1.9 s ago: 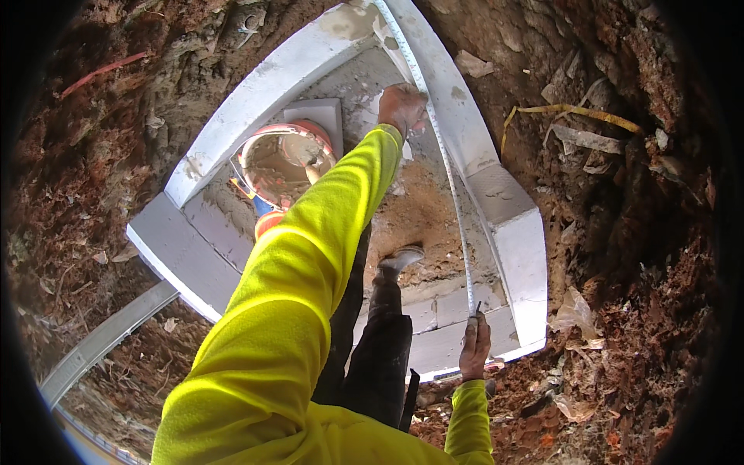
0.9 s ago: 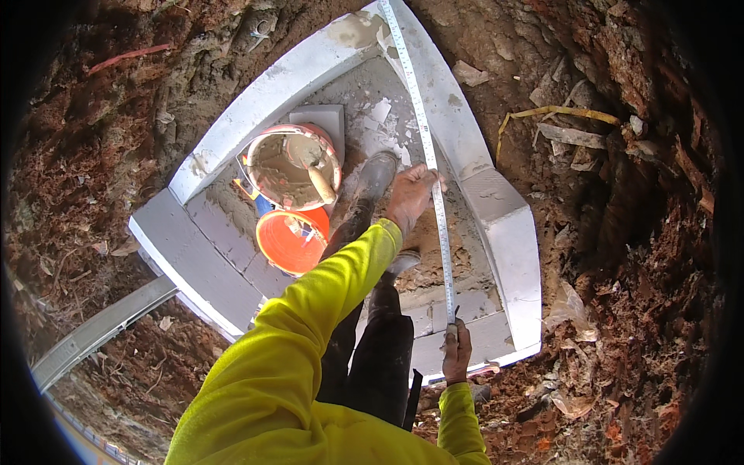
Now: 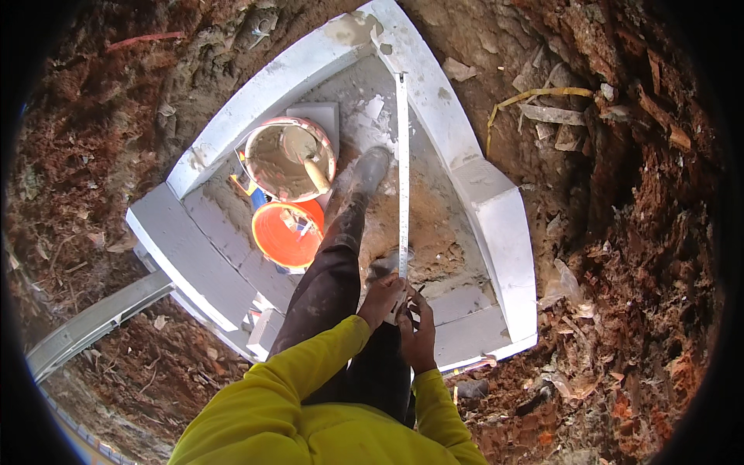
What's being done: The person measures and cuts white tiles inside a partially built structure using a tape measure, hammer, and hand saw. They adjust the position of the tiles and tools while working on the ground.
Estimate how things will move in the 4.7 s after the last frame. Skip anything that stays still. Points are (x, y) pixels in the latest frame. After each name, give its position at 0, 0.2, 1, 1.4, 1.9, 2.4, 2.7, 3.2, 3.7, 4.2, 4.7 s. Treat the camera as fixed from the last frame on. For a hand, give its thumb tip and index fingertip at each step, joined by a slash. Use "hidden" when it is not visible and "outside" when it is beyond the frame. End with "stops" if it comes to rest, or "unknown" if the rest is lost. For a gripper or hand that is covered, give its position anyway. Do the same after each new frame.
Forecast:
tape measure: (402, 302) (386, 296) (409, 307) (419, 281) (439, 268) (443, 275) (417, 281) (310, 263) (261, 259) (262, 283) (244, 215)
left hand: (402, 281)/(408, 289) (395, 274)/(399, 285) (412, 282)/(417, 290) (425, 263)/(430, 261) (454, 264)/(439, 242) (475, 279)/(454, 245) (447, 286)/(433, 252) (315, 281)/(313, 246) (261, 272)/(262, 237) (259, 287)/(257, 254) (254, 236)/(258, 202)
right hand: (405, 316)/(420, 294) (424, 303)/(431, 287) (416, 241)/(416, 231) (418, 176)/(420, 175) (442, 128)/(443, 128) (447, 104)/(448, 105) (444, 102)/(445, 106) (400, 132)/(400, 136) (379, 109)/(374, 110) (360, 112)/(357, 101) (405, 53)/(405, 55)

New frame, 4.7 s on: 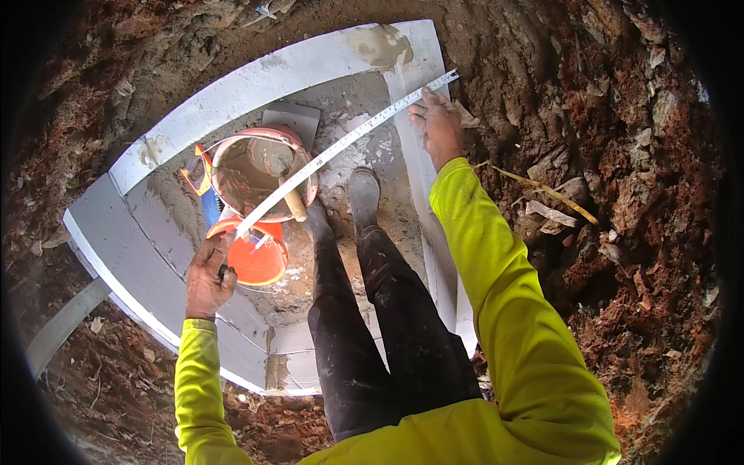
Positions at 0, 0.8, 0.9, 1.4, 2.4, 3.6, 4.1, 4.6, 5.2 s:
tape measure: (221, 253) (198, 193) (198, 197) (198, 203) (278, 272) (255, 223) stops
left hand: (225, 269)/(231, 232) (201, 204)/(214, 169) (199, 208)/(212, 174) (199, 212)/(210, 180) (277, 284)/(243, 245) (301, 366)/(301, 365) (335, 371)/(330, 359) (313, 397)/(309, 391) (201, 334)/(199, 335)
right hand: (424, 90)/(420, 89) (423, 80)/(418, 79) (425, 79)/(420, 78) (421, 76)/(414, 73) (351, 173)/(348, 175) (352, 324)/(359, 315) (363, 280)/(364, 276) (336, 275)/(334, 270) (174, 324)/(168, 327)

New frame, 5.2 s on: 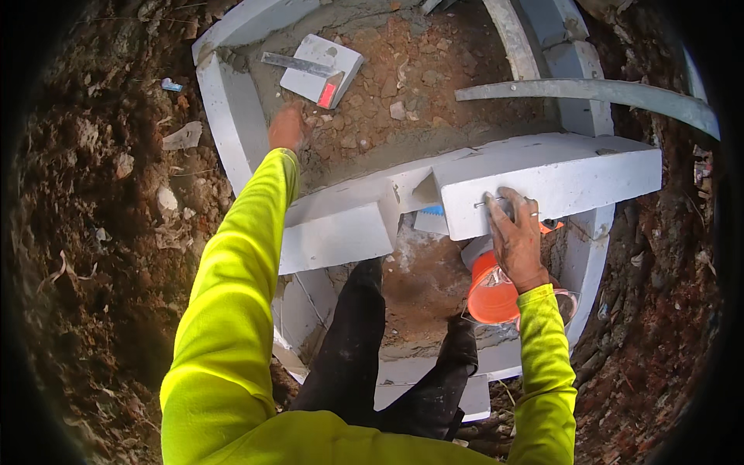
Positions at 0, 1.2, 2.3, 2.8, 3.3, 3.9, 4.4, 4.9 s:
steel try square with red handle: (308, 69) (516, 300) (551, 339) (555, 347) stops
metal marking nail: (485, 203) (474, 363) (506, 387) (533, 372) hidden hidden hidden hidden
left hand: (314, 119)/(304, 108) (404, 412)/(406, 361) (527, 345)/(523, 349) (529, 363)/(520, 364) (553, 338)/(547, 336) stops
right hand: (500, 224)/(493, 199) (472, 365)/(479, 358) (508, 387)/(508, 382) (537, 366)/(531, 364) (539, 360)/(539, 364) stops

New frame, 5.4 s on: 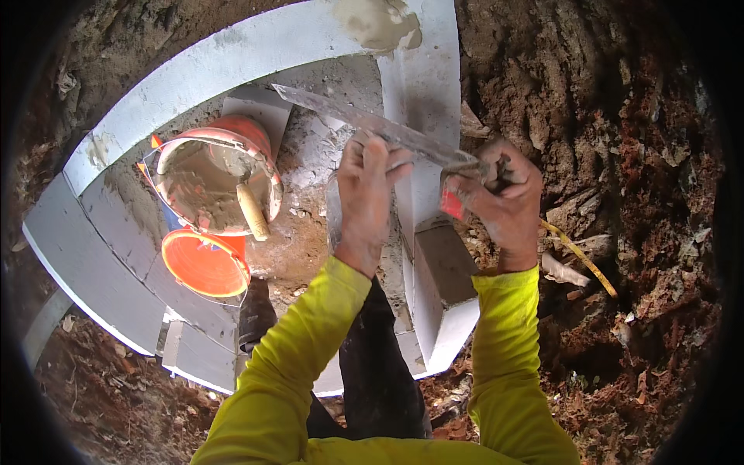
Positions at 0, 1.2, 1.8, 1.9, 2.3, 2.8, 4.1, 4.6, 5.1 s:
steel try square with red handle: (395, 134) (401, 63) (404, 62) (403, 61) (403, 81) (360, 126) (391, 65) (394, 61) (397, 61)
left hand: (375, 138)/(385, 135) (340, 75)/(349, 74) (357, 68)/(360, 69) (356, 67)/(359, 69) (316, 118)/(332, 119) (410, 108)/(401, 85) (380, 65)/(371, 74) (378, 61)/(373, 73) (381, 60)/(377, 68)
right hand: (454, 175)/(475, 175) (466, 64)/(467, 74) (473, 64)/(472, 70) (474, 64)/(471, 70) (422, 116)/(417, 115) (433, 136)/(447, 131) (456, 98)/(475, 100) (462, 96)/(482, 93) (483, 81)/(481, 73)

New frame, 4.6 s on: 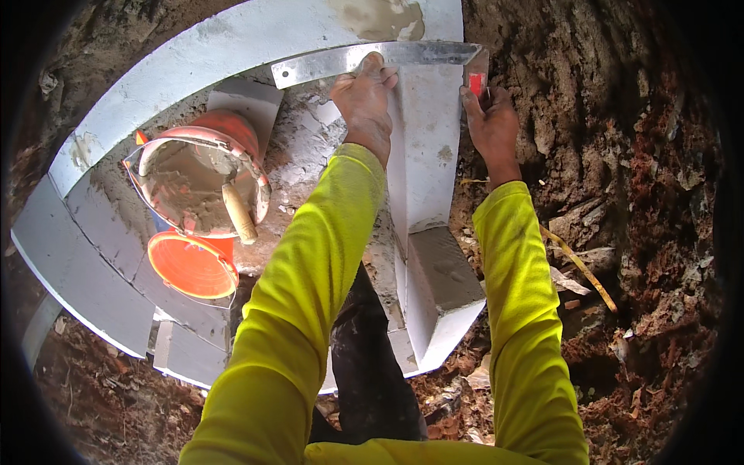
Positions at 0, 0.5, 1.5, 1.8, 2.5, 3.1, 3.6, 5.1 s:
steel try square with red handle: (393, 53) (397, 54) (384, 54) (388, 54) (389, 54) (395, 55) (396, 53) (72, 312)
left hand: (376, 54)/(370, 66) (379, 52)/(375, 61) (383, 55)/(377, 63) (382, 53)/(379, 67) (384, 55)/(384, 61) (386, 55)/(380, 70) (382, 55)/(378, 63) (120, 370)/(110, 367)
right hand: (464, 93)/(484, 91) (489, 79)/(486, 70) (429, 41)/(424, 35) (436, 46)/(427, 13) (438, 38)/(433, 32) (489, 47)/(488, 43) (493, 48)/(490, 44) (91, 319)/(91, 314)

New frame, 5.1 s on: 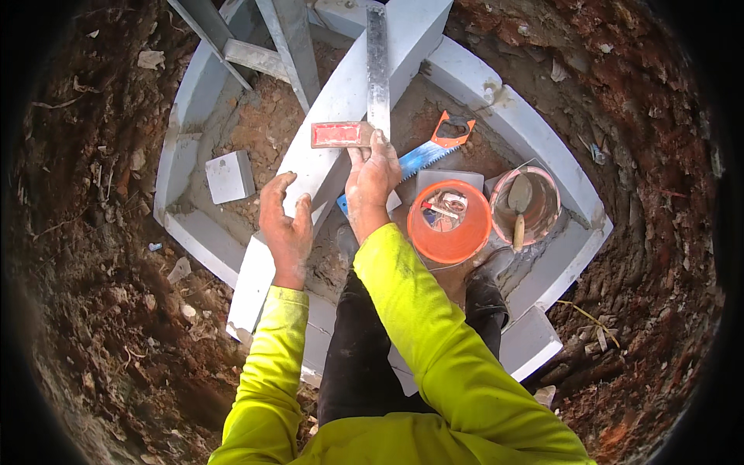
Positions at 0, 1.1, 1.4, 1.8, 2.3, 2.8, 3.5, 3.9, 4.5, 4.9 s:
tape measure: (448, 206) (448, 206) (448, 206) (449, 209) (486, 279) (549, 314) (576, 227) (593, 221) (600, 208) (596, 212)
steel try square with red handle: (377, 95) (330, 119) (330, 119) (330, 119) (330, 119) (330, 119) hidden hidden hidden hidden
left hand: (303, 197)/(292, 175) (314, 220)/(311, 197) (326, 263)/(325, 245) (365, 274)/(368, 257) (492, 284)/(485, 266) (557, 309)/(551, 302) (572, 233)/(573, 230) (590, 223)/(589, 219) (598, 213)/(599, 207) (599, 212)/(596, 206)
right hand: (381, 133)/(375, 130) (346, 128)/(360, 113) (447, 215)/(455, 206) (445, 210)/(451, 202) (479, 294)/(496, 276) (544, 328)/(554, 314) (539, 319)/(539, 316) (544, 289)/(543, 285) (527, 298)/(526, 293) (527, 299)/(527, 295)

